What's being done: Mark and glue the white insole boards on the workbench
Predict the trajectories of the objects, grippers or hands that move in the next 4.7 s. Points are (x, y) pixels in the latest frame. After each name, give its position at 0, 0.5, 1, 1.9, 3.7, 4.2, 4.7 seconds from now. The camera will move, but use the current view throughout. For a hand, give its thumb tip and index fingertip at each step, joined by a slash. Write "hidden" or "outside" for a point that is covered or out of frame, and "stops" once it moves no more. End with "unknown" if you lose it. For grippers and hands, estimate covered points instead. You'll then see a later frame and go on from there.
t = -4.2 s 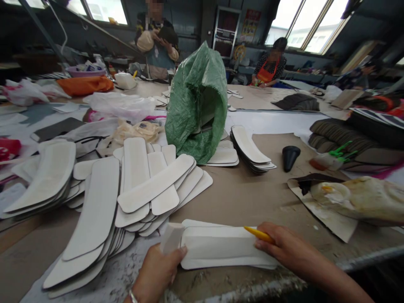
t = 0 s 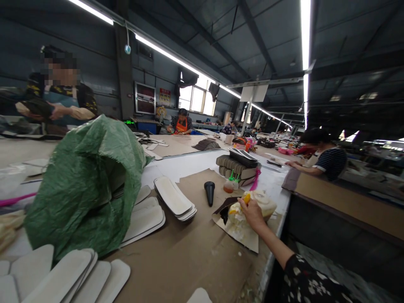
yellow-handled glue brush: (246, 200) (243, 204) (238, 249) outside outside outside outside
right hand: (239, 199)/(241, 199) (236, 204)/(239, 206) (233, 238)/(233, 246) outside outside outside outside

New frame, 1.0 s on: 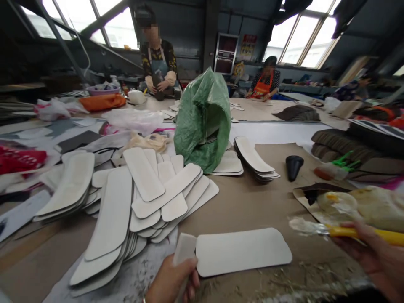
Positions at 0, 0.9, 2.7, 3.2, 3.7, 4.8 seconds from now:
yellow-handled glue brush: (350, 232) (253, 257) (289, 263) (264, 270) (311, 267) (248, 278)
bunch of thin white strips: (184, 252) (185, 255) hidden hidden (192, 258) (203, 287)
right hand: (347, 220)/(341, 227) (246, 248)/(243, 251) (278, 264)/(271, 254) (269, 266)/(260, 265) (302, 262)/(297, 254) (222, 280)/(228, 290)

